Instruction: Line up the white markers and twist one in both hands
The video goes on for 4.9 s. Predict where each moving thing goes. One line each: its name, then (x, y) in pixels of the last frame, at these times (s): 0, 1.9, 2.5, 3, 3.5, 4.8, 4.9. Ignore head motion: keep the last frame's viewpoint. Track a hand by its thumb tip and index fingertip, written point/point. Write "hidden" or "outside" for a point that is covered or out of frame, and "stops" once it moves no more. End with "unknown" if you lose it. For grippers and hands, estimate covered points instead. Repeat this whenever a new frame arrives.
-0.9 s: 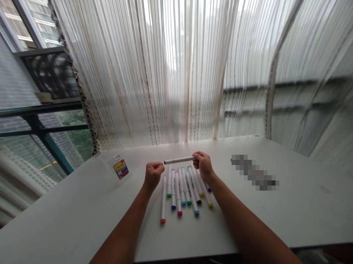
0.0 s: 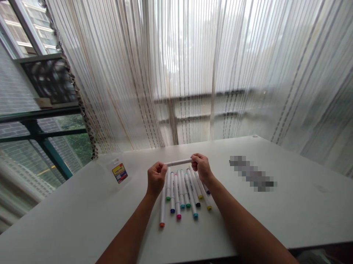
left hand: (165, 165)/(164, 172) (159, 159)/(159, 159) (158, 159)/(158, 159) (160, 159)/(160, 159) (160, 160)/(161, 159) (168, 164)/(166, 162) (169, 165)/(167, 163)

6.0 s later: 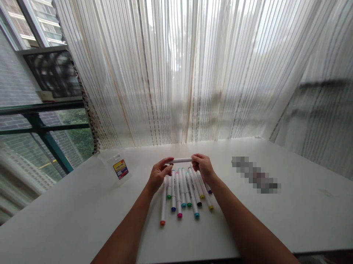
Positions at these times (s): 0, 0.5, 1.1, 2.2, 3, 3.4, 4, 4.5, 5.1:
left hand: (173, 166)/(174, 159) (173, 169)/(175, 158) (172, 167)/(174, 167) (173, 169)/(175, 163) (172, 165)/(172, 162) (170, 163)/(168, 161) (167, 166)/(163, 173) stops

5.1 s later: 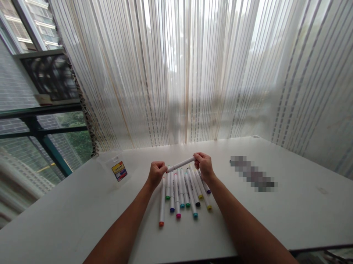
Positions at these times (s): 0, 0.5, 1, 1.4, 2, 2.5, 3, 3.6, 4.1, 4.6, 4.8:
left hand: (166, 167)/(160, 172) (170, 164)/(166, 167) (165, 165)/(165, 163) (166, 167)/(164, 167) (168, 167)/(165, 166) (167, 166)/(162, 170) (167, 166)/(159, 171) (168, 164)/(165, 168) (168, 170)/(163, 173) (167, 169)/(160, 174) (167, 166)/(161, 171)

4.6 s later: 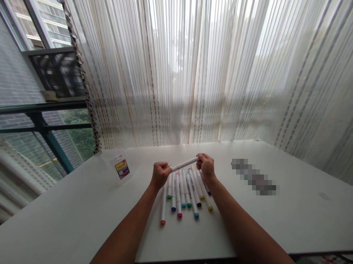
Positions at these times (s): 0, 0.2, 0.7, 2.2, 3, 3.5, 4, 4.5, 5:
left hand: (170, 169)/(163, 173) (170, 166)/(164, 171) (173, 164)/(174, 164) (174, 165)/(173, 156) (174, 170)/(175, 157) (176, 170)/(177, 157) (169, 160)/(169, 157) (167, 160)/(167, 158) (164, 158)/(165, 157)
right hand: (198, 154)/(198, 157) (200, 151)/(200, 154) (196, 155)/(197, 158) (193, 157)/(192, 159) stops

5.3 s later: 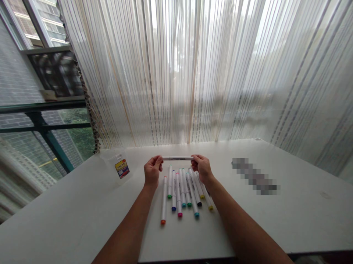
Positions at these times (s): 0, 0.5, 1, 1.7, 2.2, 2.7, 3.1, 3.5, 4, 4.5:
white marker with red ends: (178, 158) (178, 158) (179, 159) (179, 161) (183, 160) (182, 154) (168, 141) (159, 156) (158, 158) (157, 160)
clear plastic marker case with colorful label: (120, 168) (120, 168) (120, 168) (120, 168) (120, 168) (141, 161) (163, 161) stops
left hand: (163, 156)/(162, 156) (162, 156)/(162, 156) (167, 158)/(166, 157) (172, 162)/(172, 162) (126, 151)/(114, 145) (147, 162)/(141, 157) (167, 163)/(162, 157) unknown
right hand: (193, 156)/(192, 156) (193, 155)/(194, 159) (193, 151)/(195, 160) (190, 152)/(195, 162) (194, 152)/(197, 157) (197, 149)/(198, 153) (178, 131)/(179, 133) (160, 148)/(159, 148) (175, 144)/(173, 144) (203, 161)/(200, 160)

